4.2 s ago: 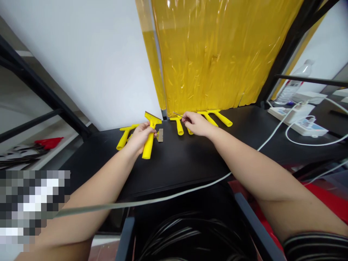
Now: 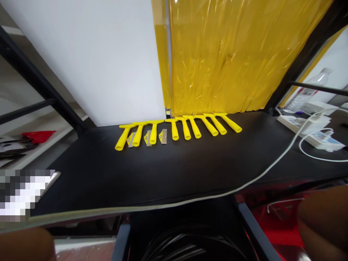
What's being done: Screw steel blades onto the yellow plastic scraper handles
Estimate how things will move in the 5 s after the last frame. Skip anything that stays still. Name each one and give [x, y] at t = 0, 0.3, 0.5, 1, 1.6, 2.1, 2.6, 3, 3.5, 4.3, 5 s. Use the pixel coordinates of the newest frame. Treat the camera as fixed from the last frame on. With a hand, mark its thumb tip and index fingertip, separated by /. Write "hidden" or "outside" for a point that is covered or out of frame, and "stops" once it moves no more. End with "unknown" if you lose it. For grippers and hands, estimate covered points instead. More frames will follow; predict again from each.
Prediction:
yellow plastic scraper handle: [154, 132] [154, 132] [155, 126] [152, 125] [183, 127] [202, 118] [202, 123] [204, 135] [191, 136] [155, 137] [154, 137]
steel scraper blade: [165, 136] [165, 136] [165, 136] [165, 136] [165, 137] [165, 137] [163, 152] [165, 154] [171, 155] [169, 155] [175, 144]
yellow plastic clamp plate: [161, 136] [161, 136] [161, 136] [161, 136] hidden hidden [160, 150] [163, 153] [172, 155] stops
small thin screwdriver: hidden hidden [205, 147] [215, 152] stops

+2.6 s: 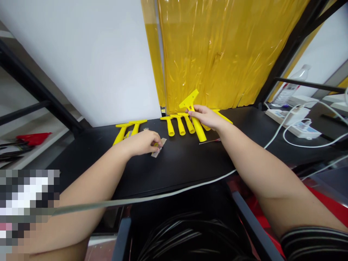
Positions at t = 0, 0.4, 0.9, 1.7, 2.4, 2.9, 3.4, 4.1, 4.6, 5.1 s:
yellow plastic scraper handle: [195, 119] [198, 130] [185, 132] [151, 135] [150, 135] [159, 135] [159, 133] [161, 135] [161, 136] [154, 130]
steel scraper blade: [159, 148] [162, 150] [166, 150] [165, 150] [170, 139] [181, 130] [176, 119] [177, 128] [176, 128] [166, 122]
yellow plastic clamp plate: [156, 145] [159, 147] [166, 147] stops
left hand: [158, 149]/[162, 150] [160, 152]/[165, 152] [171, 141]/[172, 139] [158, 133]/[163, 129] [162, 130]/[158, 127] [169, 138]/[168, 137] [167, 135]/[167, 133] [169, 136]/[170, 131] [167, 136]/[175, 129] [159, 131]/[164, 123]
right hand: [187, 113]/[186, 115] [189, 134]/[186, 135] [179, 128]/[183, 127] [176, 152]/[173, 150] [178, 137]/[180, 135] [176, 127]/[179, 124] [181, 120]/[178, 120] [175, 134]/[179, 128] [172, 133]/[176, 131] [177, 149]/[174, 145]

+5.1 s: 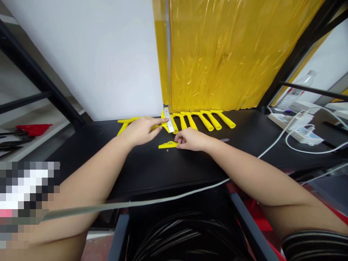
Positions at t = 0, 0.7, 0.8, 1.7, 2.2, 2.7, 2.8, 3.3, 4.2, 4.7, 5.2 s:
yellow plastic scraper handle: [156, 128] [156, 128] [156, 127] [161, 130] [162, 130] [163, 131] [163, 131] [164, 132] [165, 134] stops
steel scraper blade: [169, 120] [169, 121] [168, 121] [174, 124] [176, 128] [178, 129] [178, 129] [179, 129] [182, 128] stops
yellow plastic clamp plate: [169, 145] [173, 144] [174, 141] [178, 123] [176, 123] [178, 124] [178, 125] [180, 127] [180, 129] stops
left hand: [161, 128]/[167, 121] [161, 128]/[166, 120] [161, 128]/[166, 120] [166, 131]/[172, 123] [167, 132]/[171, 126] [169, 132]/[175, 126] [169, 132]/[175, 126] [169, 134]/[176, 128] [169, 135]/[178, 130] [169, 136]/[181, 132] [169, 137]/[184, 135]
right hand: [179, 148]/[176, 144] [186, 144]/[184, 147] [187, 143]/[185, 145] [182, 130]/[180, 119] [181, 132]/[175, 121] [180, 130]/[174, 122] [179, 128]/[175, 122] [180, 129]/[178, 120] [180, 131]/[182, 127] [180, 130]/[183, 128] [181, 132]/[184, 130]

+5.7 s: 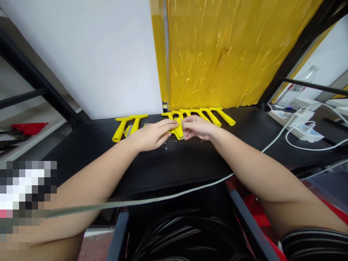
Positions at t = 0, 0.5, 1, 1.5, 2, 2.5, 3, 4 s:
right hand: [179, 129]/[181, 127] [178, 129]/[181, 127] [179, 127]/[181, 126] [180, 128]/[181, 122] [178, 123]/[180, 122] [179, 122]/[182, 123] [177, 120]/[183, 117] [180, 121]/[183, 121]

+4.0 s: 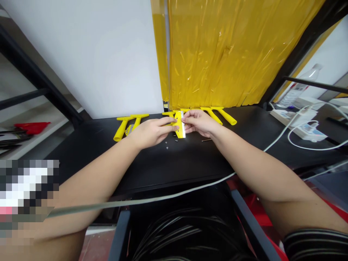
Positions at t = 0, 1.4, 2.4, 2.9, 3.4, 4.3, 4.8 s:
yellow plastic scraper handle: [166, 129] [156, 125] [157, 125] [167, 128] [156, 125] [164, 125] [165, 125]
steel scraper blade: [183, 125] [172, 118] [173, 119] [183, 128] [170, 118] [178, 117] [178, 116]
yellow plastic clamp plate: [179, 125] [169, 119] [169, 120] [180, 128] [167, 119] [174, 119] [174, 118]
tiny steel nut: [166, 143] [166, 143] [173, 124] hidden hidden hidden hidden
tiny steel nut: [167, 148] [167, 148] [167, 148] [167, 148] [167, 148] [176, 125] hidden
left hand: [169, 132]/[178, 129] [159, 126]/[167, 125] [160, 128]/[167, 126] [168, 134]/[177, 132] [159, 126]/[166, 124] [166, 128]/[174, 126] [166, 127]/[175, 124]
right hand: [181, 120]/[184, 120] [181, 138]/[180, 141] [173, 125]/[173, 125] [176, 121]/[183, 115] [175, 134]/[175, 134] [173, 126]/[177, 125] [172, 124]/[182, 118]

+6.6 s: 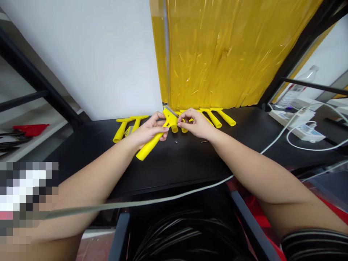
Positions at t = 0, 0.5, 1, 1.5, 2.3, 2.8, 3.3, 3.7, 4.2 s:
steel scraper blade: [172, 112] [173, 115] [171, 114] [165, 107] stops
small thin screwdriver: [206, 141] [206, 141] [212, 140] [182, 111] [181, 121] [181, 120] [182, 120] stops
left hand: [170, 130]/[164, 120] [171, 130]/[164, 120] [168, 129]/[162, 120] [165, 123]/[157, 114] stops
right hand: [179, 125]/[179, 123] [183, 127]/[186, 120] [217, 141]/[217, 141] [189, 116]/[188, 113] [184, 124]/[185, 122] [185, 123]/[185, 122] [182, 123]/[184, 120] [185, 115]/[186, 120] [183, 119]/[186, 120]

